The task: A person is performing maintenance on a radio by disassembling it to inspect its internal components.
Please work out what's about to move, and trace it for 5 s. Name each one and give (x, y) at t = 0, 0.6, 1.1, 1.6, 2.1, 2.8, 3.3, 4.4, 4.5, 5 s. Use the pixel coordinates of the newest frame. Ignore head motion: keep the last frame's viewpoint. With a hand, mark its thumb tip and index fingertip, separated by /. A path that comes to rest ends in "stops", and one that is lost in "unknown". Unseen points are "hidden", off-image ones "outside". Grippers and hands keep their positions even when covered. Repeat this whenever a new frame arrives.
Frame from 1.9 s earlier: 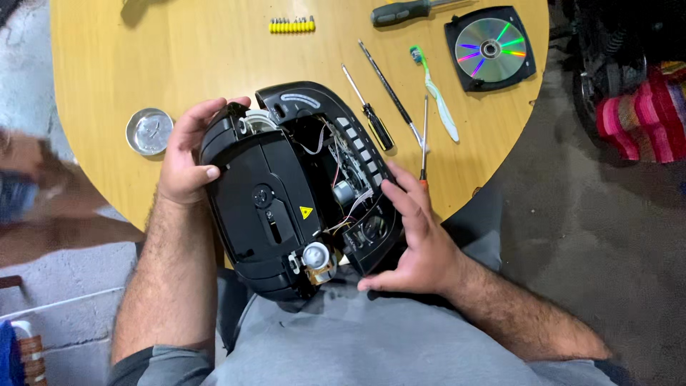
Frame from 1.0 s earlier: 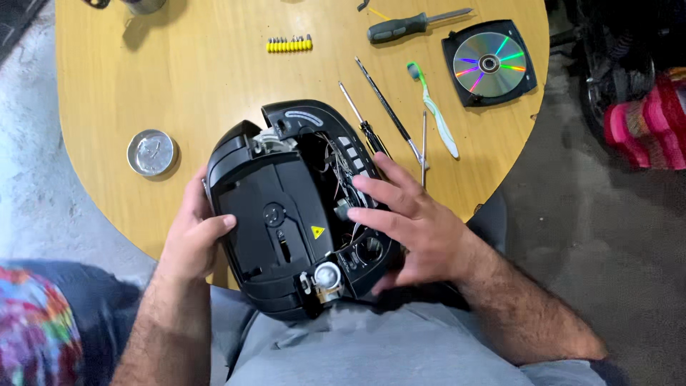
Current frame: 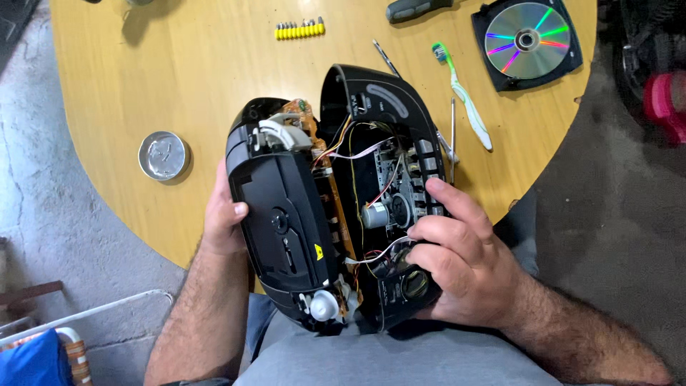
black radio half with CD deck: (284, 217) (279, 211) (292, 208) (290, 209) (292, 212) (292, 215) (296, 220) (296, 228) stops
left hand: (245, 206)/(247, 148) (238, 195)/(247, 137) (247, 193)/(254, 141) (244, 190)/(252, 141) (249, 192)/(253, 145) (249, 193)/(253, 147) (247, 201)/(252, 155) (248, 207)/(259, 162) stops
right hand: (387, 294)/(412, 260) (380, 315)/(400, 267) (422, 349)/(395, 271) (351, 241)/(371, 240) (344, 242)/(357, 243) (340, 247)/(352, 245) (344, 255)/(359, 249) (337, 266)/(353, 262) (336, 266)/(351, 264) (337, 271)/(346, 264)

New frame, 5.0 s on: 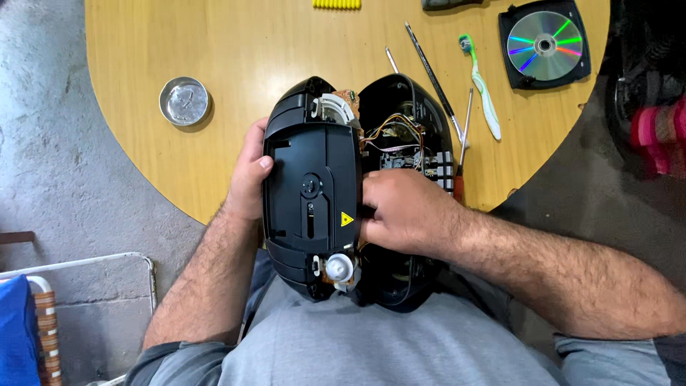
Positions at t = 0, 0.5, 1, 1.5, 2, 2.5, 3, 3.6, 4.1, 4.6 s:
black radio half with CD deck: (312, 188) (310, 189) (310, 188) (310, 189) (308, 192) (309, 192) (302, 191) (302, 191) (295, 193) (277, 198)
black radio half with cassette mechanism and speakers: (407, 169) (407, 169) (407, 169) (407, 169) (407, 169) (407, 169) (407, 169) (407, 169) (407, 169) (391, 195)
left hand: (272, 157)/(284, 118) (271, 160)/(282, 120) (270, 160)/(282, 120) (268, 160)/(281, 117) (270, 161)/(284, 121) (269, 162)/(283, 123) (261, 167)/(273, 125) (262, 162)/(272, 131) (254, 168)/(269, 132) (243, 161)/(256, 127)
right hand: (350, 223)/(359, 219) (354, 222)/(369, 220) (355, 224)/(367, 217) (353, 224)/(364, 222) (352, 225)/(373, 225) (348, 229)/(371, 229) (367, 244)/(371, 235) (371, 259)/(368, 253) (403, 274)/(417, 273) (388, 310)/(389, 265)

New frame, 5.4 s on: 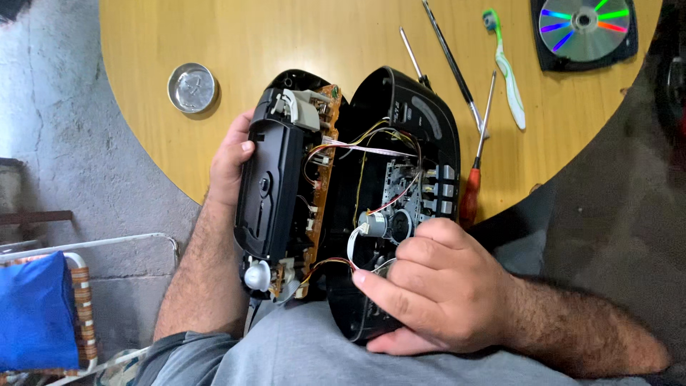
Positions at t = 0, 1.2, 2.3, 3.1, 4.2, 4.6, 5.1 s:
black radio half with CD deck: (281, 187) (285, 188) (289, 194) (305, 200) (308, 202) stops
black radio half with cassette mechanism and speakers: (397, 202) (387, 195) (383, 229) stops
left hand: (251, 146)/(268, 116) (251, 144)/(268, 116) (258, 148)/(274, 120) (270, 147)/(281, 123) (272, 152)/(286, 126) (274, 157)/(286, 129) (271, 160)/(281, 133)
right hand: (367, 347)/(360, 272) (310, 343)/(321, 264) (341, 172)/(337, 142) (351, 159)/(352, 156) (349, 160)/(357, 155) (350, 155)/(356, 151) (345, 160)/(352, 154)

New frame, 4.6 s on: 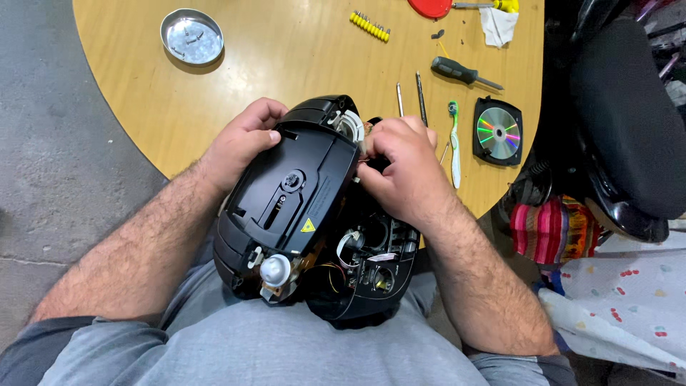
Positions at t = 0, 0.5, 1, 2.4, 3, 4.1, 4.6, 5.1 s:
black radio half with CD deck: (290, 195) (289, 199) (289, 204) (290, 204) (291, 203) (272, 184) (276, 186) (277, 189)
left hand: (277, 141)/(293, 121) (272, 143)/(286, 122) (274, 143)/(296, 115) (273, 146)/(297, 125) (271, 148)/(296, 126) (253, 134)/(276, 113) (256, 133)/(280, 115) (256, 134)/(282, 114)
right hand: (361, 164)/(370, 163) (357, 167)/(369, 164) (355, 178)/(367, 173) (355, 170)/(371, 172) (358, 169)/(370, 168) (348, 189)/(350, 145) (343, 179)/(341, 171) (324, 191)/(323, 185)

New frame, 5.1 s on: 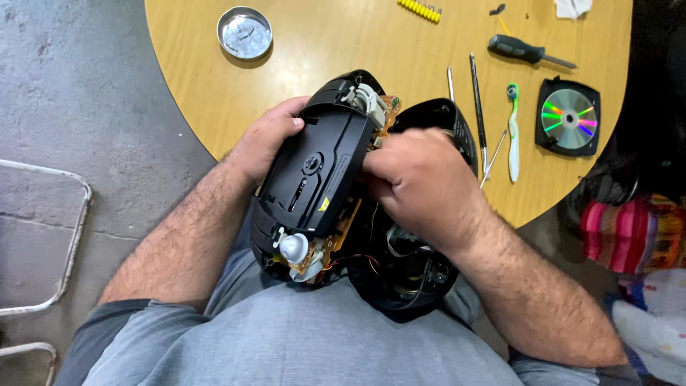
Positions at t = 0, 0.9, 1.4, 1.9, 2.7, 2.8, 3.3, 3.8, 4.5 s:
black radio half with CD deck: (319, 177) (325, 183) (320, 171) (322, 160) (333, 150) (334, 147) (343, 146) (340, 139) (306, 123)
black radio half with cassette mechanism and speakers: (413, 214) (413, 214) (413, 214) (413, 214) (413, 214) (413, 214) (413, 214) (413, 214) (428, 170)
left hand: (300, 122)/(325, 102) (311, 130)/(333, 109) (292, 122)/(317, 109) (296, 117)/(316, 110) (286, 108)/(306, 103) (285, 106)/(299, 99) (325, 162)/(317, 80) (381, 247)/(404, 173) (331, 241)/(337, 171)
right hand: (364, 179)/(363, 173) (372, 165)/(375, 170) (406, 264)/(404, 192) (388, 326)/(376, 249) (375, 261)/(384, 255) (382, 255)/(387, 248) (409, 238)/(414, 242) (406, 223)/(412, 234) (414, 284)/(425, 244)

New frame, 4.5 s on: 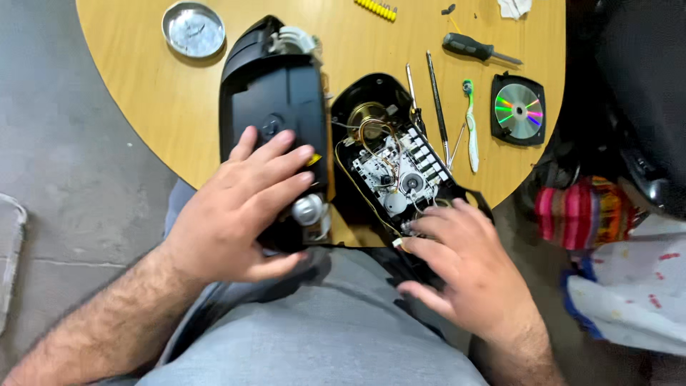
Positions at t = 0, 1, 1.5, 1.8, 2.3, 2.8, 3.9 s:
black radio half with CD deck: (275, 131) (274, 134) (256, 140) (267, 133) (266, 132) (272, 130) outside
black radio half with cassette mechanism and speakers: (402, 172) (415, 160) (415, 160) (415, 160) (395, 170) (398, 168) (410, 179)
left hand: (310, 253)/(312, 179) (207, 224)/(195, 179) (201, 218)/(201, 160) (195, 200)/(185, 171) (241, 199)/(220, 172) (276, 256)/(246, 174) (296, 71)/outside
right hand: (397, 287)/(404, 246) (342, 202)/(350, 163) (303, 125)/(305, 125) (344, 183)/(341, 121) (413, 258)/(421, 197) (412, 239)/(419, 228) (414, 248)/(423, 252)

